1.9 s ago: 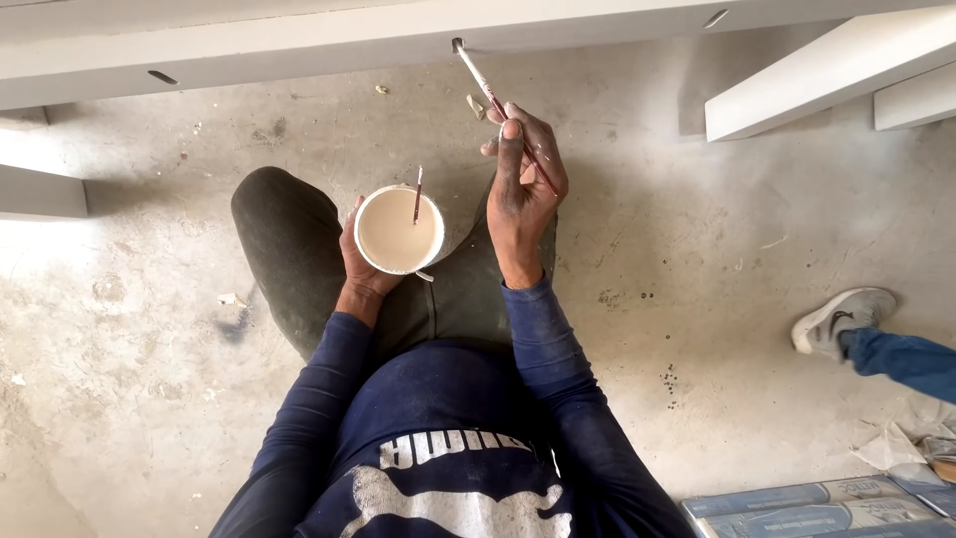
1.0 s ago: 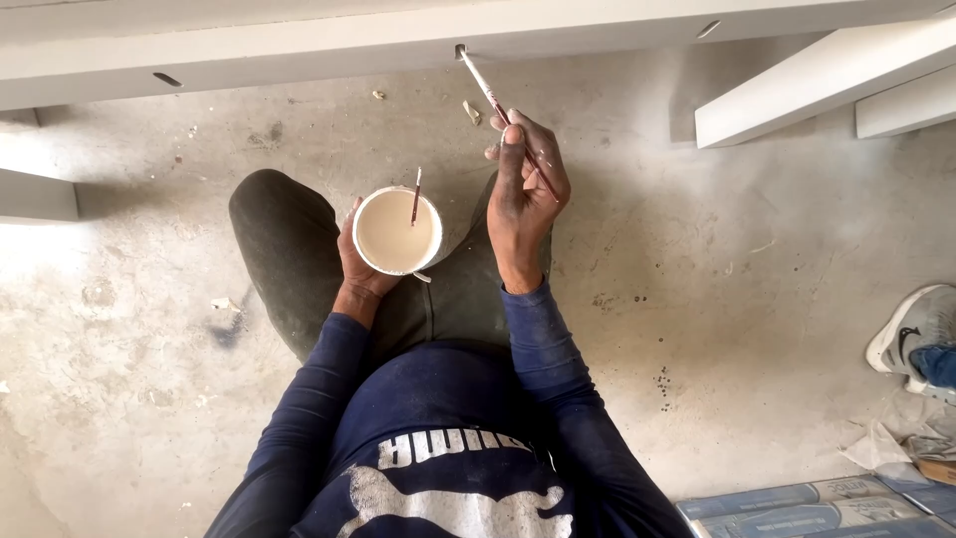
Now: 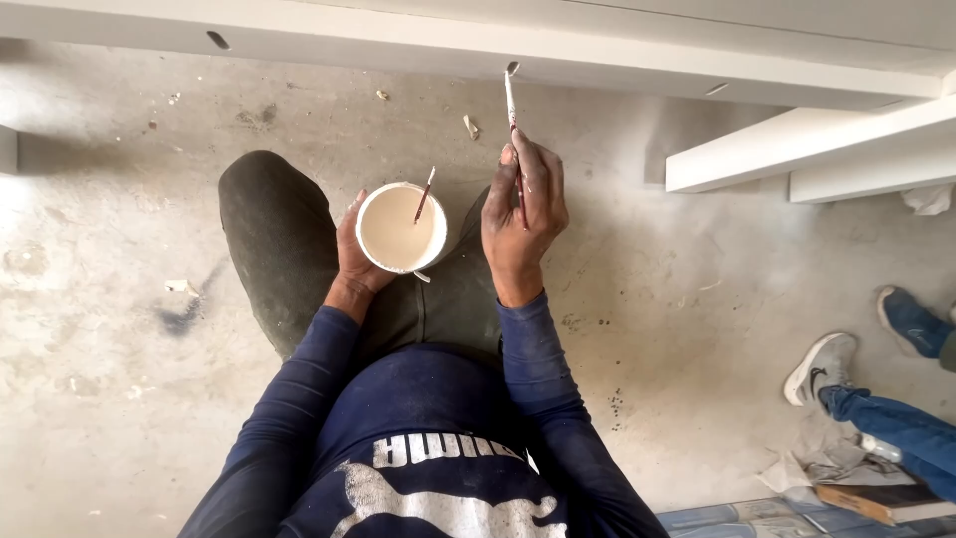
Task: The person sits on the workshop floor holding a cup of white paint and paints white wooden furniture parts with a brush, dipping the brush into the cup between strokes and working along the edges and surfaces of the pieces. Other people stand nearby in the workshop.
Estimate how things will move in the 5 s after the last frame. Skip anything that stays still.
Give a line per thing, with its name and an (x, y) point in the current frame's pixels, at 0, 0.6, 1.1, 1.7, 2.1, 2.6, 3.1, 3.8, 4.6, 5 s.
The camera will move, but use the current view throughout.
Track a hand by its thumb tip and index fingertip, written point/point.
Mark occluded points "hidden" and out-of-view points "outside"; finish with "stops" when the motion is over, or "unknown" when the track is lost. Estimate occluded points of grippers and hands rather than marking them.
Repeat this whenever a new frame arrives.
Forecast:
red paintbrush with long white-coated tip: (517, 148) (515, 145) (514, 141) (515, 138) (544, 167) (676, 50) (642, 37) (605, 201) (543, 237) (453, 241)
left hand: (357, 194)/(406, 190) (360, 191)/(411, 186) (361, 192)/(410, 186) (359, 191)/(410, 186) (356, 189)/(406, 183) (359, 186)/(405, 180) (360, 188)/(406, 179) (358, 185)/(412, 177) (361, 183)/(408, 171) (355, 185)/(401, 172)
right hand: (511, 152)/(516, 130) (511, 147)/(514, 121) (509, 143)/(512, 114) (509, 139)/(514, 112) (547, 193)/(549, 173) (546, 60)/(625, 40) (523, 76)/(594, 31) (528, 198)/(620, 170) (555, 252)/(552, 223) (451, 238)/(445, 231)

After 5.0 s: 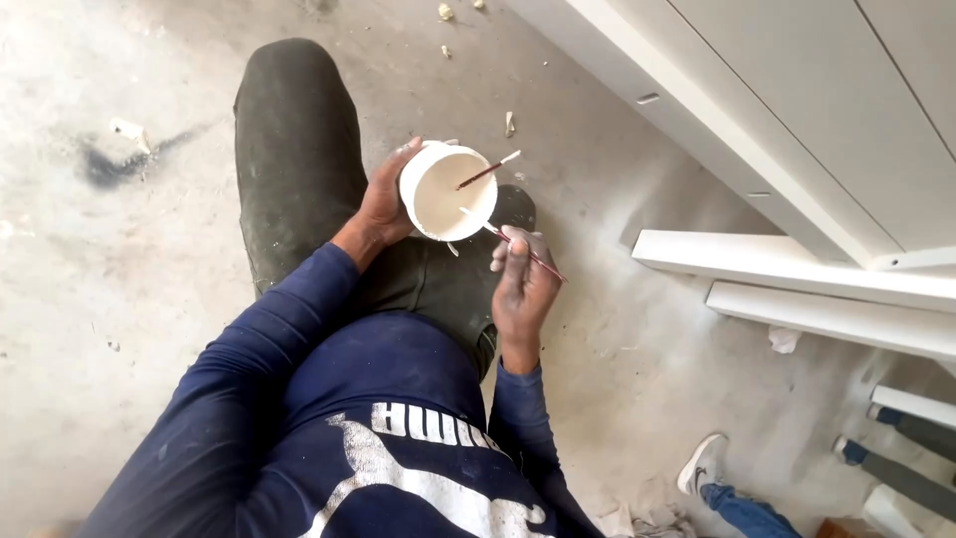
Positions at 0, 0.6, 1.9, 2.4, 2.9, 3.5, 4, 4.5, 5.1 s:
white cup of paint: (448, 191) (441, 184) (419, 156) (421, 158) (422, 158) (399, 142) (393, 135) stops
red paintbrush with long white-coated tip: (511, 244) (497, 229) (478, 193) (485, 201) (489, 201) (519, 173) (499, 165) (489, 69) (491, 54)
thin dark red paintbrush: (487, 170) (478, 154) (446, 115) (452, 122) (451, 117) (418, 91) (409, 86) stops
left hand: (414, 138)/(456, 146) (398, 137)/(440, 138) (353, 115)/(404, 105) (365, 115)/(406, 117) (364, 116)/(407, 120) (328, 119)/(378, 102) (324, 113)/(373, 98) stops
right hand: (516, 241)/(502, 230) (503, 235)/(493, 222) (498, 205)/(495, 197) (500, 207)/(495, 199) (508, 206)/(497, 199) (525, 179)/(536, 179) (511, 168)/(513, 155) (481, 77)/(491, 55) (487, 51)/(491, 27)

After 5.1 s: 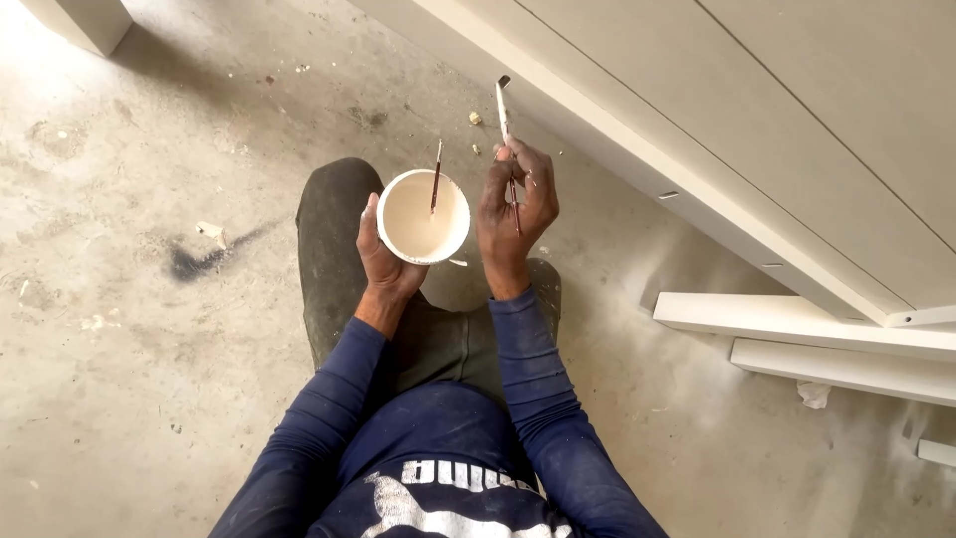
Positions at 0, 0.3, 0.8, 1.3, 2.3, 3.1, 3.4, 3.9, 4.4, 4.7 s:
red paintbrush with long white-coated tip: (509, 157) (508, 155) (492, 140) (492, 133) stops
right hand: (505, 154)/(510, 138) (505, 153)/(509, 132) (480, 135)/(490, 115) (480, 137)/(497, 110) (484, 125)/(498, 102) (483, 131)/(497, 106) (479, 136)/(497, 107) (479, 139)/(500, 111) (480, 142)/(500, 110) (474, 154)/(492, 122)

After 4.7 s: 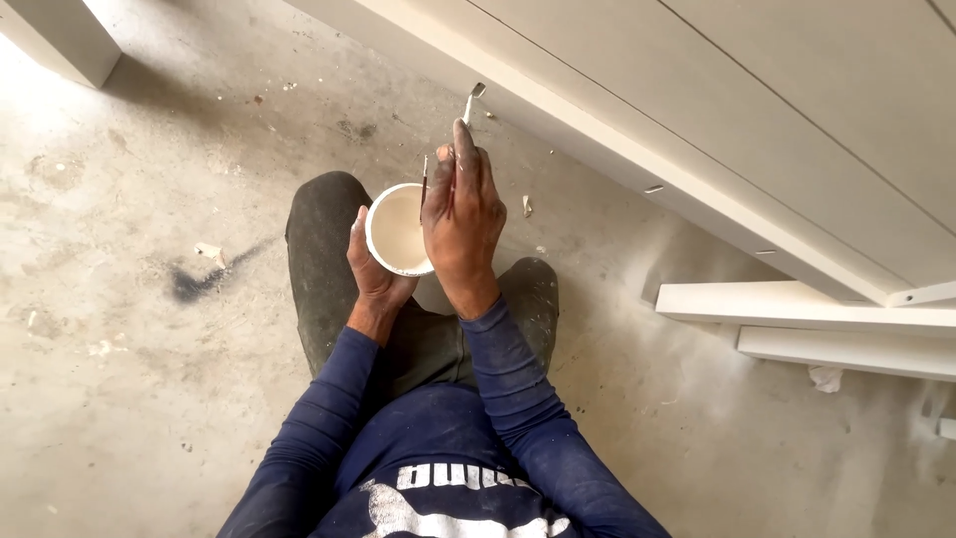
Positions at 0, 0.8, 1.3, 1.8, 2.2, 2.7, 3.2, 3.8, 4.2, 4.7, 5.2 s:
red paintbrush with long white-coated tip: (463, 130) (471, 158) (473, 157) (477, 158) (465, 183) (484, 264) (467, 267) (457, 286) (468, 281) (477, 267) (478, 268)
thin dark red paintbrush: (424, 184) (426, 193) (424, 195) (424, 193) (428, 197) (434, 203) (439, 208) (437, 200) (433, 201) (433, 200) (429, 193)
right hand: (445, 155)/(461, 122) (461, 162)/(453, 133) (465, 162)/(456, 136) (467, 164)/(461, 141) (461, 229)/(472, 204) (482, 276)/(480, 256) (455, 261)/(456, 257) (454, 286)/(452, 279) (461, 277)/(460, 271) (498, 272)/(482, 264) (492, 275)/(482, 263)

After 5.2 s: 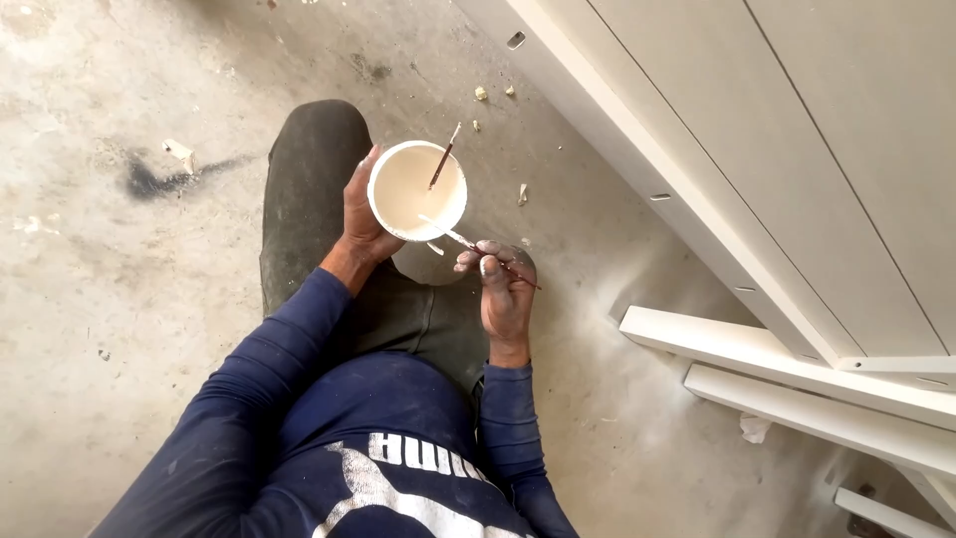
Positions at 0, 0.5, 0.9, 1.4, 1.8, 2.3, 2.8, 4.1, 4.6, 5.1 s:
white cup of paint: (417, 190) (421, 188) (326, 161) (306, 161) (335, 159) (334, 155) (214, 185) (217, 182) (217, 180) (213, 175)
red paintbrush with long white-coated tip: (476, 250) (498, 239) (472, 155) (402, 200) (425, 218) (441, 184) outside outside outside outside
thin dark red paintbrush: (445, 155) (447, 149) (331, 118) (310, 106) (349, 106) (344, 99) (199, 130) (202, 129) (204, 126) (200, 120)
left hand: (371, 149)/(420, 153) (367, 147)/(415, 146) (242, 153)/(302, 114) (225, 143)/(284, 112) (254, 132)/(319, 100) (256, 128)/(317, 105) (137, 187)/(179, 146) (140, 187)/(180, 139) (142, 182)/(179, 140) (138, 176)/(176, 138)
right hand: (490, 261)/(482, 245) (505, 247)/(501, 237) (489, 171)/(485, 155) (408, 205)/(406, 194) (416, 223)/(419, 211) (436, 194)/(450, 185) outside outside outside outside

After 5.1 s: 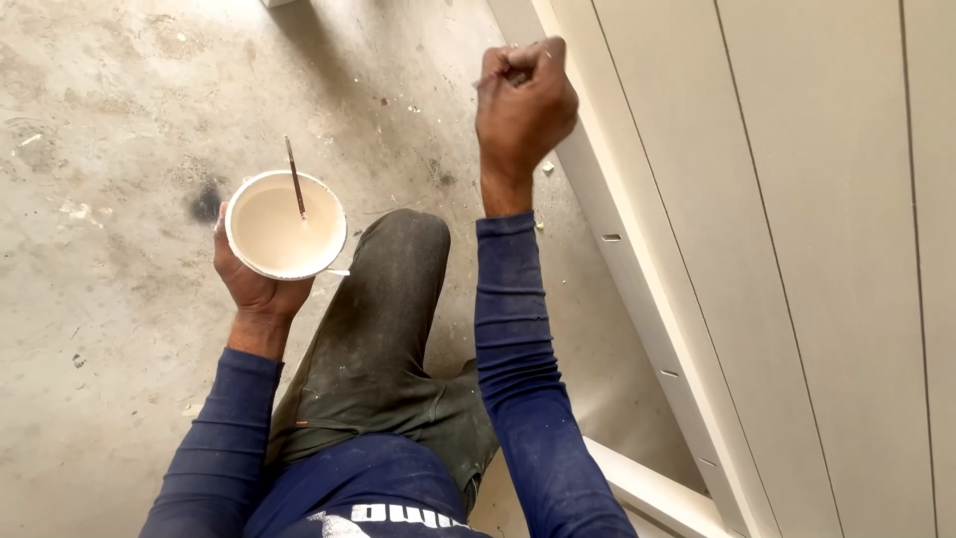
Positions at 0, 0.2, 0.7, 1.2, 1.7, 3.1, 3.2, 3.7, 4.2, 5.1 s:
white cup of paint: (285, 226) (284, 223) (279, 221) (280, 222) (279, 221) (292, 218) (292, 221) (293, 216) (308, 217) (432, 317)
red paintbrush with long white-coated tip: (500, 72) (475, 47) (460, 45) (468, 44) (471, 48) (542, 73) (529, 68) (532, 196) (488, 200) hidden
thin dark red paintbrush: (296, 178) (293, 176) (289, 173) (290, 174) (288, 173) (304, 173) (303, 172) (306, 169) (327, 170) (468, 282)
left hand: (219, 208)/(267, 185) (217, 205)/(265, 185) (216, 202)/(262, 181) (217, 203)/(265, 183) (215, 203)/(265, 182) (227, 198)/(274, 179) (226, 200)/(272, 181) (234, 195)/(279, 175) (249, 187)/(296, 179) (414, 295)/(466, 308)
right hand: (506, 36)/(517, 60) (485, 21)/(501, 35) (459, 20)/(475, 35) (465, 20)/(480, 36) (472, 22)/(483, 40) (530, 86)/(548, 54) (560, 85)/(534, 46) (563, 208)/(524, 174) (473, 234)/(471, 197) (466, 473)/(451, 452)

